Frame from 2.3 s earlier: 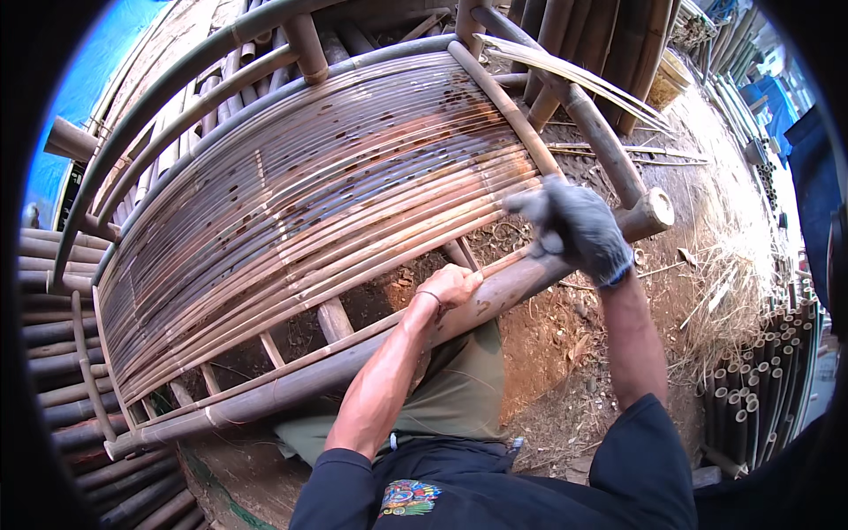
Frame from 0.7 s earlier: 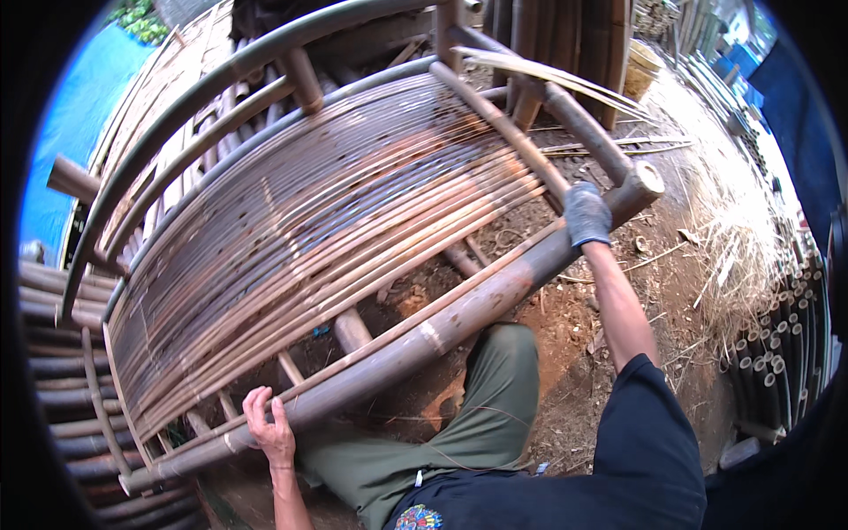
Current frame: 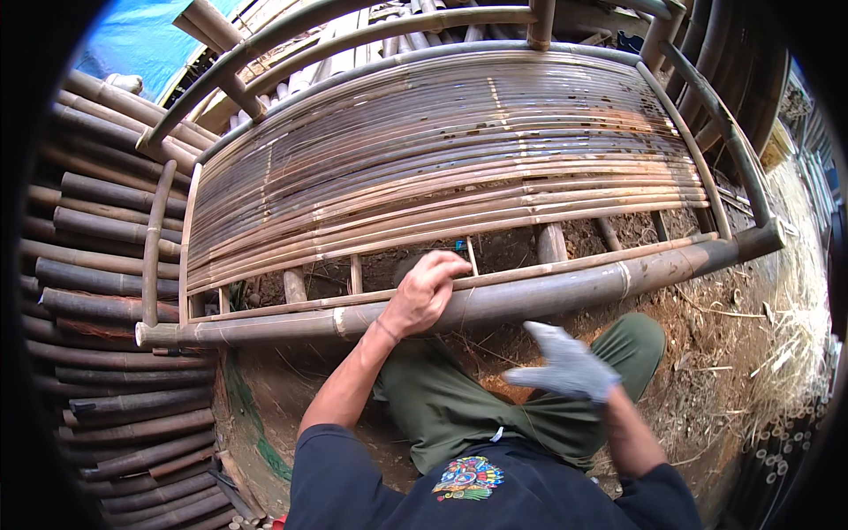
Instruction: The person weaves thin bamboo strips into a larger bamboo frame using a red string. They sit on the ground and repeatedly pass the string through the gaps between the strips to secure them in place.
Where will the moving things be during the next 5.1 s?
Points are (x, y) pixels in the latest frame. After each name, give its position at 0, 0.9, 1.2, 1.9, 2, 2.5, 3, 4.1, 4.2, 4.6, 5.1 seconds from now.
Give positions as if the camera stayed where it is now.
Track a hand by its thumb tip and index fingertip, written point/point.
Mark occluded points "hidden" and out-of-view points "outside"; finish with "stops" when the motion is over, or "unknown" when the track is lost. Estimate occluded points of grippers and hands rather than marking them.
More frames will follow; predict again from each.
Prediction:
thin red string: hidden (477, 228) (489, 256) (487, 258) (528, 325) (532, 311) (496, 309) (499, 311) (491, 310) (483, 314) (516, 336)
left hand: (447, 282)/(469, 268) (457, 266)/(455, 270) (480, 269)/(479, 273) (482, 272)/(484, 273) (484, 268)/(486, 268) (464, 273)/(458, 281) (471, 283)/(465, 269) (472, 286)/(469, 281) (473, 276)/(465, 273) (478, 241)/(474, 256) (460, 254)/(447, 257)
right hand: (523, 365)/(543, 322) (589, 230)/(600, 233) (501, 266)/(503, 268) (518, 304)/(517, 307) (603, 362)/(598, 369) (667, 410)/(683, 398) (493, 348)/(502, 344) (498, 366)/(498, 354) (508, 372)/(507, 361) (492, 360)/(493, 353) (592, 383)/(594, 385)

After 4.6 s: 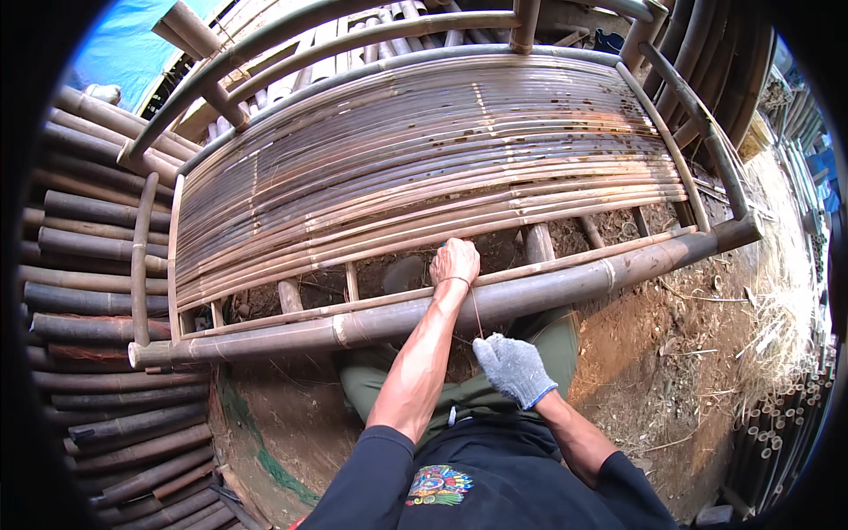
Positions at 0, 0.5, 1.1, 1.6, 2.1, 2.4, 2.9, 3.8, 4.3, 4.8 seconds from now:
thin red string: (477, 313) (508, 332) (510, 296) stops
thin red string: hidden hidden hidden (384, 284) (389, 281) (353, 283) (348, 287) (460, 392) (348, 368) (364, 346)
left hand: (466, 242)/(463, 256) (452, 257)/(438, 260) (337, 324)/(345, 297) (333, 284)/(340, 280) (387, 293)/(387, 289) (351, 289)/(355, 290) (345, 294)/(348, 298) (420, 392)/(417, 385) (364, 423)/(377, 402) (338, 335)/(336, 323)
right hand: (488, 355)/(488, 349) (583, 372)/(585, 374) (380, 373)/(395, 341) (561, 275)/(556, 265) (403, 284)/(408, 283) (363, 309)/(364, 280) (502, 354)/(529, 324) (740, 474)/(741, 462) (383, 346)/(384, 354) (433, 355)/(451, 336)

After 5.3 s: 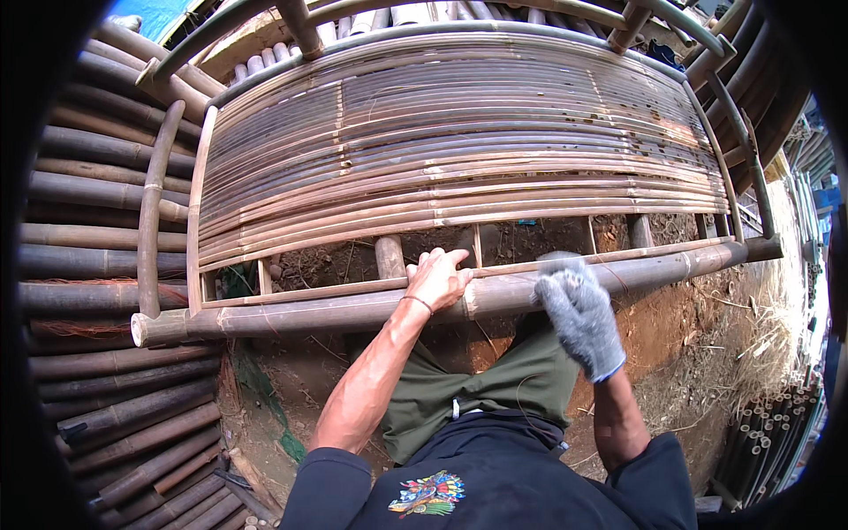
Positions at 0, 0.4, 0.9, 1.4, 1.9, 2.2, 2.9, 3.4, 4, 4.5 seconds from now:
thin red string: (482, 318) (510, 274) (501, 307) (539, 290) hidden hidden hidden hidden hidden hidden
thin red string: hidden hidden hidden (272, 312) (356, 396) (429, 410) (364, 356) (313, 281) (286, 281) (242, 323)
left hand: (468, 268)/(464, 257) (472, 270)/(470, 266) (479, 273)/(473, 267) (277, 322)/(281, 324) (497, 485)/(487, 484) (286, 276)/(278, 288) (316, 325)/(327, 297) (256, 281)/(261, 287) (276, 281)/(281, 278) (234, 321)/(244, 325)
right hand: (543, 290)/(542, 293) (525, 286)/(530, 279) (512, 354)/(512, 346) (653, 305)/(662, 305) (408, 411)/(392, 411) (570, 449)/(551, 446) (644, 419)/(636, 404) (375, 258)/(381, 261) (305, 287)/(296, 286) (237, 339)/(246, 332)

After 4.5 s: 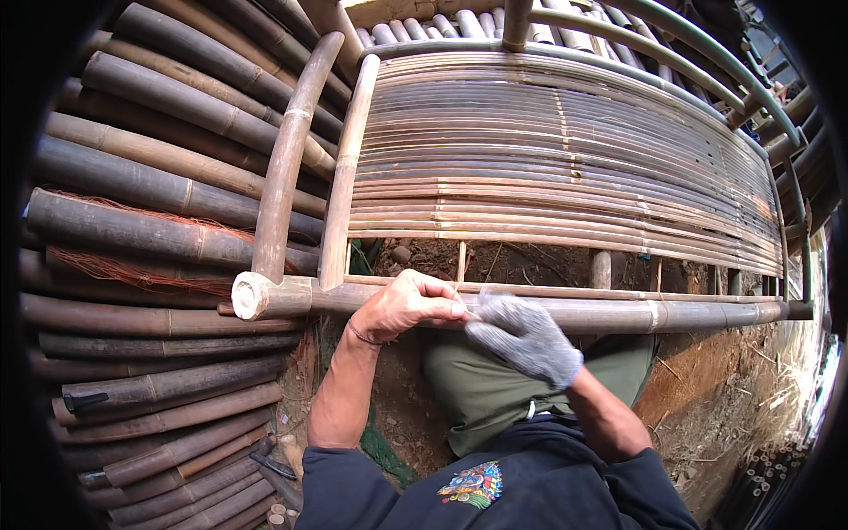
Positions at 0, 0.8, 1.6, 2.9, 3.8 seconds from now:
thin red string: (472, 313) (520, 372) (474, 333) hidden (520, 251)
long thin bamboo strip: (636, 250) (636, 250) (636, 250) (659, 291) (611, 281)
left hand: (458, 310)/(463, 315) (522, 424)/(522, 404) (452, 290)/(447, 288) (432, 262)/(424, 265) (422, 260)/(434, 259)
right hand: (470, 332)/(473, 324) (487, 318)/(483, 306) (487, 347)/(486, 338) (583, 262)/(590, 275) (637, 250)/(641, 255)

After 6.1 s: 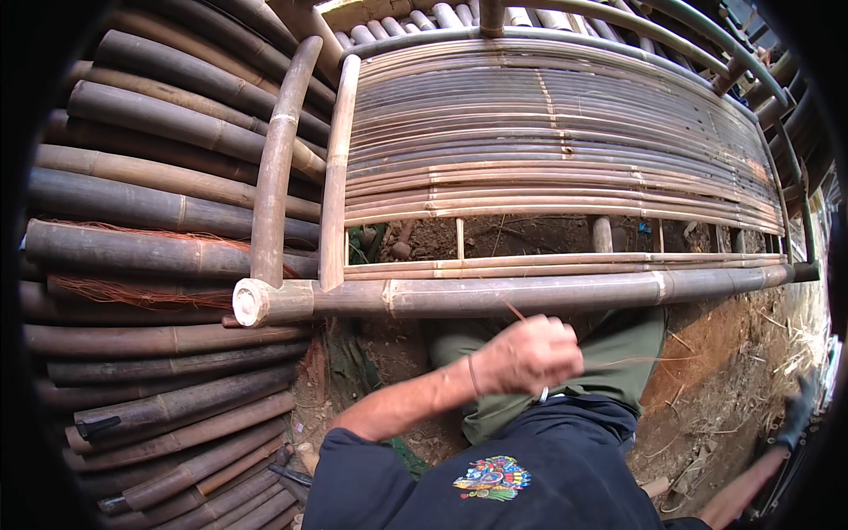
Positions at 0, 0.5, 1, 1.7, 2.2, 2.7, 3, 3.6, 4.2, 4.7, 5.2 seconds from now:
thin red string: hidden hidden hidden hidden hidden hidden (720, 309) (708, 250) (725, 248) (735, 326) (737, 275)
thin red string: (596, 360) (503, 242) (497, 230) (510, 316) (553, 342) hidden hidden hidden hidden hidden hidden
left hand: (576, 372)/(569, 367) (457, 289)/(451, 259) (451, 272)/(452, 268) (460, 269)/(454, 273) (523, 280)/(520, 267) (660, 323)/(646, 320) (669, 289)/(677, 279) (609, 233)/(611, 234) (651, 253)/(646, 254) (640, 254)/(627, 256) (638, 260)/(626, 256)
right hand: (800, 380)/(811, 357) (531, 258)/(534, 257) (531, 216)/(536, 235) (527, 363)/(526, 350) (644, 365)/(630, 378) (692, 338)/(694, 333) (628, 306)/(625, 305) (707, 233)/(707, 236) (665, 263)/(662, 239) (769, 425)/(758, 433) (680, 295)/(691, 287)

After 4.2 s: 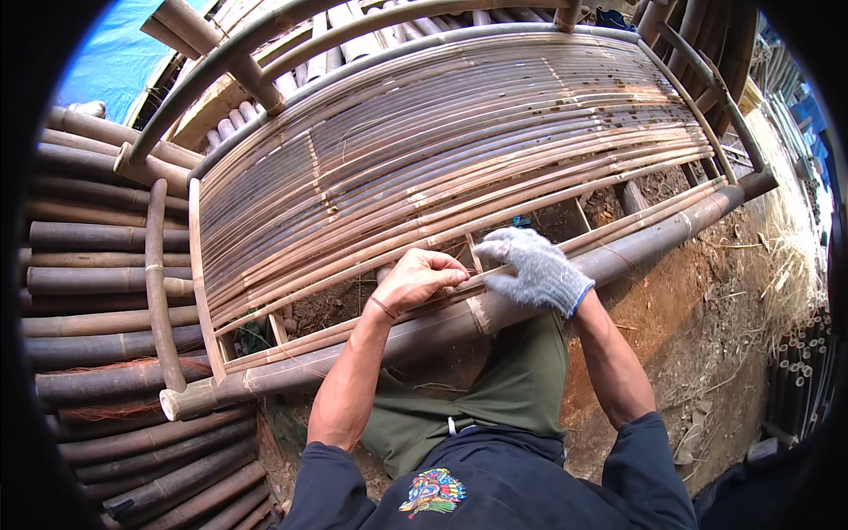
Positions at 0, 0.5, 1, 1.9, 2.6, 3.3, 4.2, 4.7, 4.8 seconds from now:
thin red string: (616, 254) (616, 254) (616, 254) (616, 254) (616, 254) (635, 300) (558, 240) (652, 268) (619, 270)
thin red string: (473, 274) (597, 344) (501, 311) (501, 311) (518, 329) hidden hidden hidden hidden
left hand: (466, 275)/(467, 276) (468, 275)/(463, 279) (474, 279)/(468, 275) (482, 278)/(478, 287) (474, 277)/(462, 258) (617, 297)/(636, 280) (577, 233)/(574, 238) (566, 240)/(555, 256) (573, 241)/(562, 255)
right hand: (490, 280)/(484, 251) (721, 436)/(709, 443) (535, 306)/(552, 290) (546, 245)/(557, 231) (533, 387)/(528, 380) (637, 316)/(633, 314) (593, 241)/(584, 215) (765, 353)/(768, 348) (724, 351)/(740, 340)

